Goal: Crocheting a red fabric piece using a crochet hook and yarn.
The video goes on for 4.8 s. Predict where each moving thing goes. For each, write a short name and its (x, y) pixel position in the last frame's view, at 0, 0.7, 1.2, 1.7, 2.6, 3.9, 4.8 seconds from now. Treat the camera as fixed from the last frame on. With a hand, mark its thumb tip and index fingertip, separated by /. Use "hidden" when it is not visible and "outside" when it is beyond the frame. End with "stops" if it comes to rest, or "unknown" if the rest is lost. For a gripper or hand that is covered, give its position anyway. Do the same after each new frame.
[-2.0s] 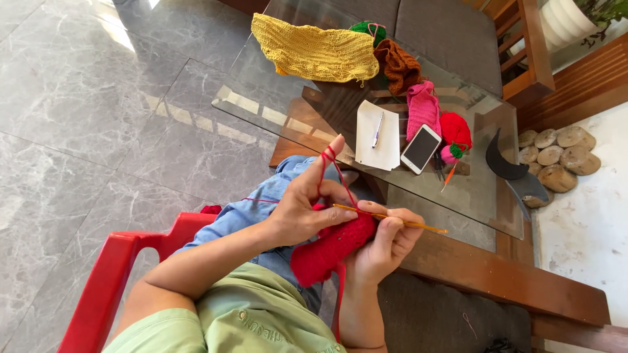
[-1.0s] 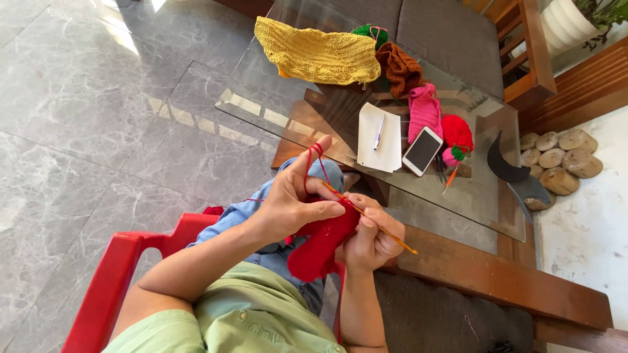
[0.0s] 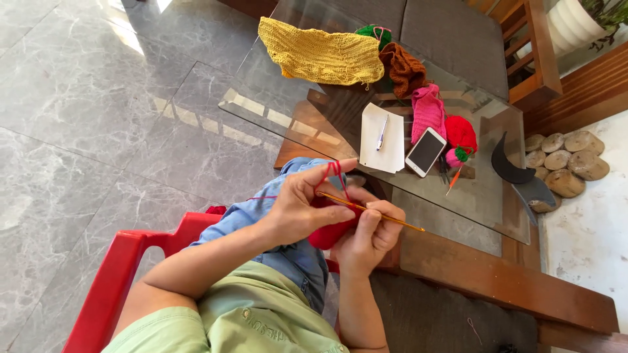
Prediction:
red crocheted fabric piece: (332, 226) (330, 236) (326, 234) (328, 222) (327, 218) (331, 238) (325, 237)
orange crochet hook: (372, 212) (388, 212) (397, 221) (388, 244) (361, 239) (378, 206) (369, 219)
left hand: (352, 217)/(353, 160) (341, 225)/(354, 173) (331, 220)/(349, 176) (332, 211)/(346, 196) (338, 215)/(340, 157) (340, 214)/(348, 172) (345, 216)/(343, 159)
right hand: (377, 210)/(372, 209) (403, 214)/(395, 210) (410, 224)/(402, 219) (387, 229)/(382, 235) (347, 226)/(353, 218) (388, 210)/(384, 207) (363, 217)/(367, 217)

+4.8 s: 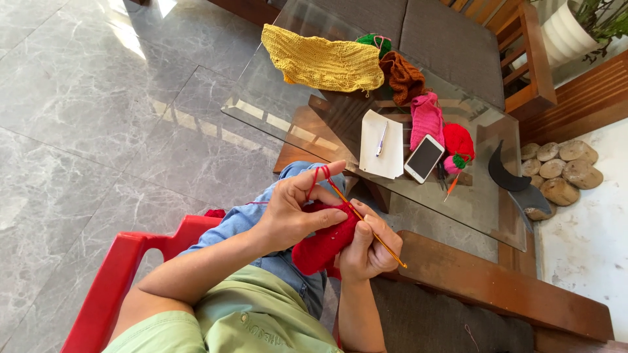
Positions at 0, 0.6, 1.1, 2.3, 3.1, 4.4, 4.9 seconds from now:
orange crochet hook: (368, 224) (370, 232) (369, 223) (364, 230) (398, 239) (381, 209) (378, 215)
left hand: (345, 221)/(344, 165) (348, 213)/(347, 167) (346, 223)/(342, 165) (347, 217)/(349, 165) (333, 219)/(350, 181) (330, 203)/(321, 202) (338, 259)/(341, 147)
right hand: (363, 222)/(366, 222) (363, 215)/(357, 223) (369, 225)/(371, 223) (360, 219)/(357, 224) (401, 241)/(399, 236) (393, 206)/(388, 206) (389, 214)/(384, 211)

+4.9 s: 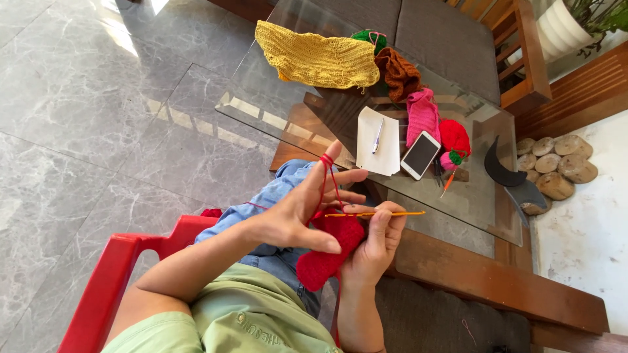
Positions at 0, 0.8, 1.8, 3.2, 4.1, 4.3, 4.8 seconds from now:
red crocheted fabric piece: (330, 247) (320, 242) (295, 252) (322, 240) (312, 240) (316, 238) (316, 246)
orange crochet hook: (375, 214) (362, 228) (386, 222) (391, 226) (357, 225) (380, 250) (375, 232)
left hand: (334, 259)/(337, 146) (341, 220)/(320, 143) (325, 229)/(346, 174) (327, 223)/(331, 161) (325, 219)/(323, 155) (325, 206)/(325, 153) (331, 220)/(333, 163)
right hand: (386, 213)/(381, 209) (350, 217)/(351, 218) (399, 222)/(393, 219) (401, 231)/(393, 224) (353, 220)/(352, 219) (382, 248)/(380, 246) (379, 229)/(376, 227)

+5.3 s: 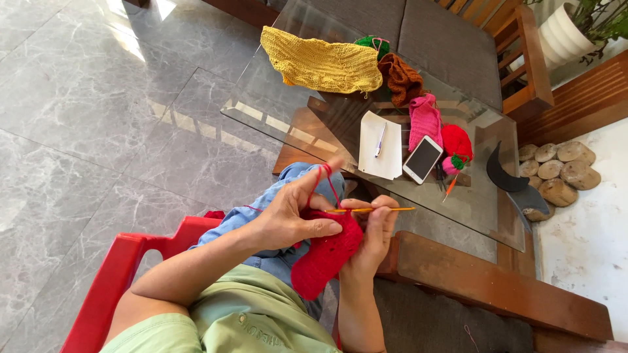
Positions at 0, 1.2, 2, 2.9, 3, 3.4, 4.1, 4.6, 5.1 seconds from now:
red crocheted fabric piece: (326, 251) (331, 237) (324, 244) (307, 241) (306, 243) (304, 244) (304, 237) (305, 220) (312, 234)
orange crochet hook: (371, 210) (382, 240) (367, 219) (368, 211) (373, 212) (379, 214) (375, 232) (330, 245) (353, 218)
left hand: (339, 237)/(341, 163) (341, 216)/(327, 149) (341, 224)/(323, 146) (323, 229)/(339, 164) (319, 226)/(338, 166) (314, 225)/(337, 165) (315, 218)/(334, 184) (316, 196)/(310, 145) (325, 218)/(319, 154)
right hand: (385, 211)/(377, 207) (385, 246)/(386, 236) (362, 216)/(361, 215) (386, 211)/(376, 208) (389, 212)/(379, 209) (393, 216)/(383, 214) (376, 226)/(371, 228) (320, 235)/(327, 228) (355, 219)/(353, 215)

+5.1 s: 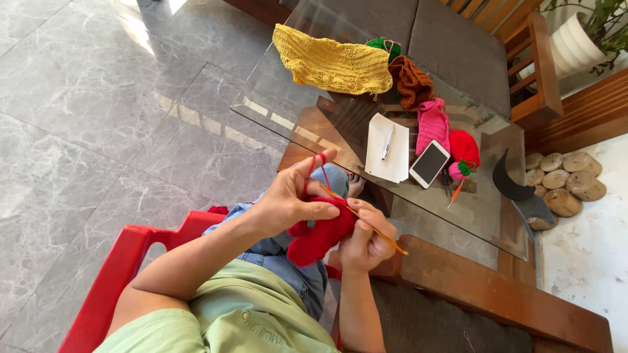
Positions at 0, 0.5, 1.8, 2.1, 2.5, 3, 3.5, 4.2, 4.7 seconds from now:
red crocheted fabric piece: (321, 233) (322, 232) (317, 227) (310, 227) (329, 241) (347, 240) (323, 249) (314, 238) (295, 247)
orange crochet hook: (363, 219) (391, 238) (379, 241) (389, 237) (375, 220) (401, 219) (376, 227) (384, 231) (379, 239)
left hand: (334, 218)/(330, 154) (335, 211)/(345, 157) (336, 205)/(347, 168) (330, 206)/(346, 177) (345, 224)/(356, 180) (325, 196)/(352, 185) (363, 224)/(350, 153) (338, 216)/(334, 147) (320, 203)/(346, 161)
right hand: (365, 220)/(362, 215) (400, 236)/(397, 236) (377, 239)/(375, 233) (392, 236)/(388, 232) (376, 219)/(371, 218) (417, 221)/(407, 219) (378, 221)/(376, 222) (384, 234)/(381, 225) (381, 240)/(379, 240)

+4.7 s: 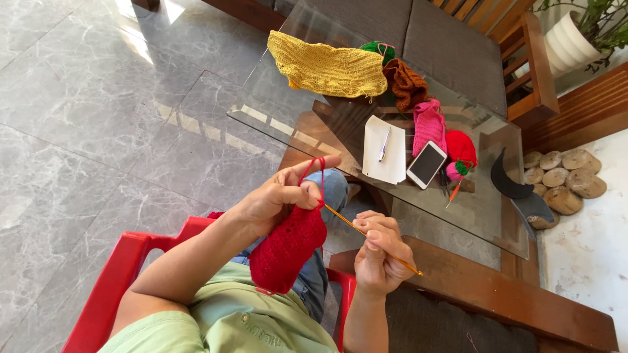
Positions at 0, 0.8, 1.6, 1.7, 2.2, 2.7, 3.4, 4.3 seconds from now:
red crocheted fabric piece: (289, 249) (284, 254) (307, 208) (306, 209) (310, 211) (315, 250) (308, 254) (329, 223)
orange crochet hook: (372, 238) (398, 238) (367, 225) (364, 224) (345, 217) (362, 225) (388, 238) (363, 213)
left hand: (313, 204)/(339, 162) (314, 204)/(334, 167) (328, 209)/(337, 203) (329, 209)/(335, 204) (331, 213)/(334, 202) (336, 215)/(341, 201) (335, 212)/(340, 198) (345, 223)/(338, 151)
right hand: (374, 240)/(372, 240) (404, 243)/(399, 237) (342, 208)/(338, 201) (342, 208)/(338, 203) (347, 210)/(339, 210) (362, 205)/(355, 206) (397, 246)/(379, 228) (358, 207)/(355, 203)

